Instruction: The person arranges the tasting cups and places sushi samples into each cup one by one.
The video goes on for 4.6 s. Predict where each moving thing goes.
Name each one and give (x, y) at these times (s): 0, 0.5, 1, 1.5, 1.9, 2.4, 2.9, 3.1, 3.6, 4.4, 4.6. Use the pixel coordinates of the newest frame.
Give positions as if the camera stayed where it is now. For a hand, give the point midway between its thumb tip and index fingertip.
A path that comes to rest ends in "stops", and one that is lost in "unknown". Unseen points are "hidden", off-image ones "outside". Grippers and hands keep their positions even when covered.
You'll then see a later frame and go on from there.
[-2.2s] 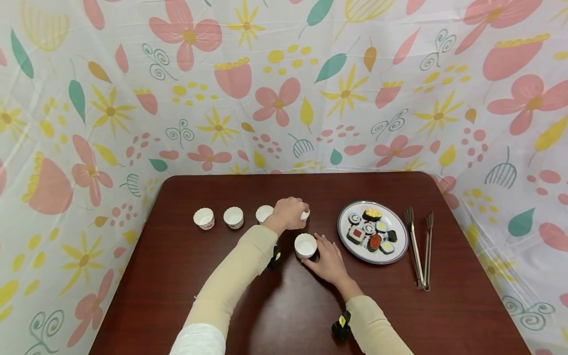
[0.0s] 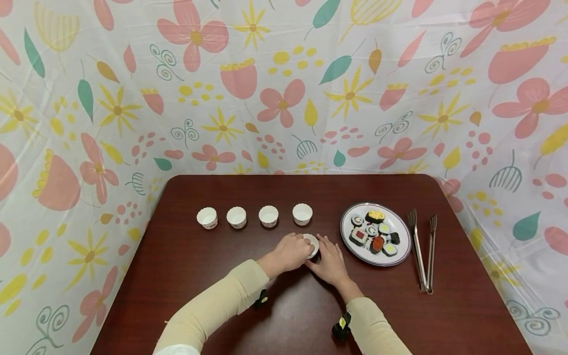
white paper cup: (308, 245) (309, 243) (309, 241) (296, 235) (270, 236) (238, 239) (214, 243) (207, 244) (201, 246) stops
left hand: (317, 255) (318, 253) (317, 250) (304, 244) (278, 244) (246, 248) (223, 253) (217, 253) (212, 256) (216, 250) (219, 250)

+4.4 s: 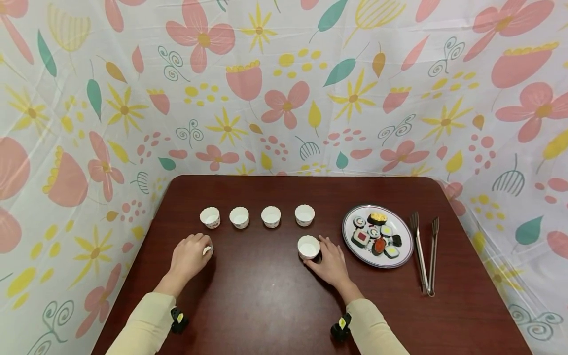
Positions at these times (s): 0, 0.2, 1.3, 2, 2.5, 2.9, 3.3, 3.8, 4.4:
white paper cup: (309, 247) (309, 247) (309, 247) (309, 247) (309, 247) (309, 247) (310, 246) (311, 243) (305, 234)
left hand: (219, 249) (221, 250) (249, 247) (306, 249) (317, 253) (317, 256) (317, 255) (319, 251) (313, 243)

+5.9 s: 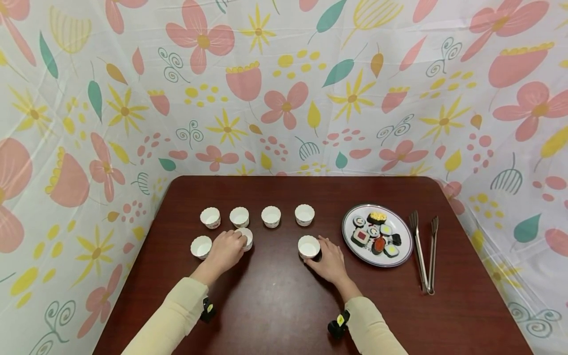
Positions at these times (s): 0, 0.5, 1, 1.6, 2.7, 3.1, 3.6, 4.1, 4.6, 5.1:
left hand: (251, 246) (245, 250) (245, 251) (255, 246) (311, 251) (316, 254) (316, 256) (316, 256) (317, 253) (309, 247)

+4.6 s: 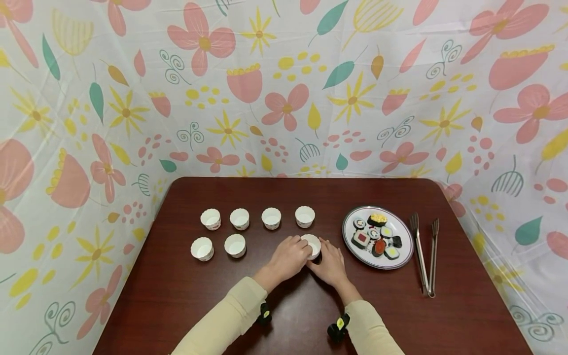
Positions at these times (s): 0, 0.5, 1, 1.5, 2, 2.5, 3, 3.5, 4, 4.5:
white paper cup: (310, 245) (302, 239) (285, 238) (274, 245) stops
left hand: (317, 255) (309, 248) (292, 245) (283, 251) (281, 254) (282, 256) (281, 255) (268, 245) (251, 233) (236, 224)

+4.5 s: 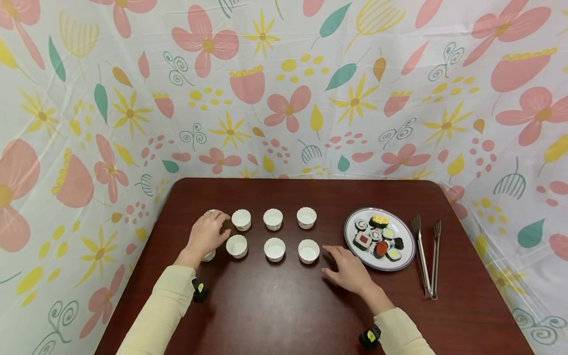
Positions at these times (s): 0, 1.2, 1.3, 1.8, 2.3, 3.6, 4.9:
left hand: (238, 224) (224, 215) stops
right hand: (332, 258) (341, 251) (343, 250) (368, 246) (404, 248) (445, 259) (453, 267)

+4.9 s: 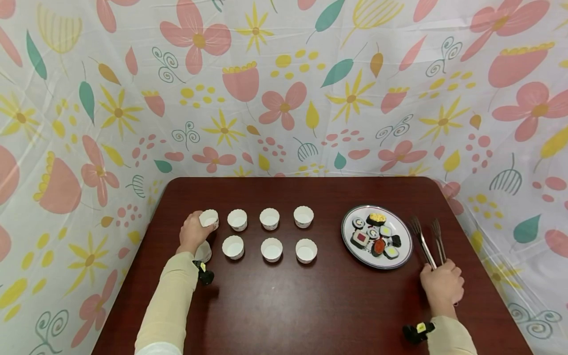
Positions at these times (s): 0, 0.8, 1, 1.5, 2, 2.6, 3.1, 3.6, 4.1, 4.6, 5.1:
metal tongs: (433, 253) (441, 254) (440, 252) (428, 238) (400, 233) (387, 232) (385, 232) (384, 231) (380, 225) (369, 218) (347, 215)
swirl-patterned sushi roll: (358, 223) (358, 223) (358, 223) (358, 223) (358, 223) (358, 223) (358, 222) (359, 220) (353, 213) (341, 206) (319, 205)
right hand: (451, 264) (456, 261) (456, 258) (446, 249) (424, 245) (408, 241) (406, 243) (406, 241) (403, 234) (390, 225) (368, 221)

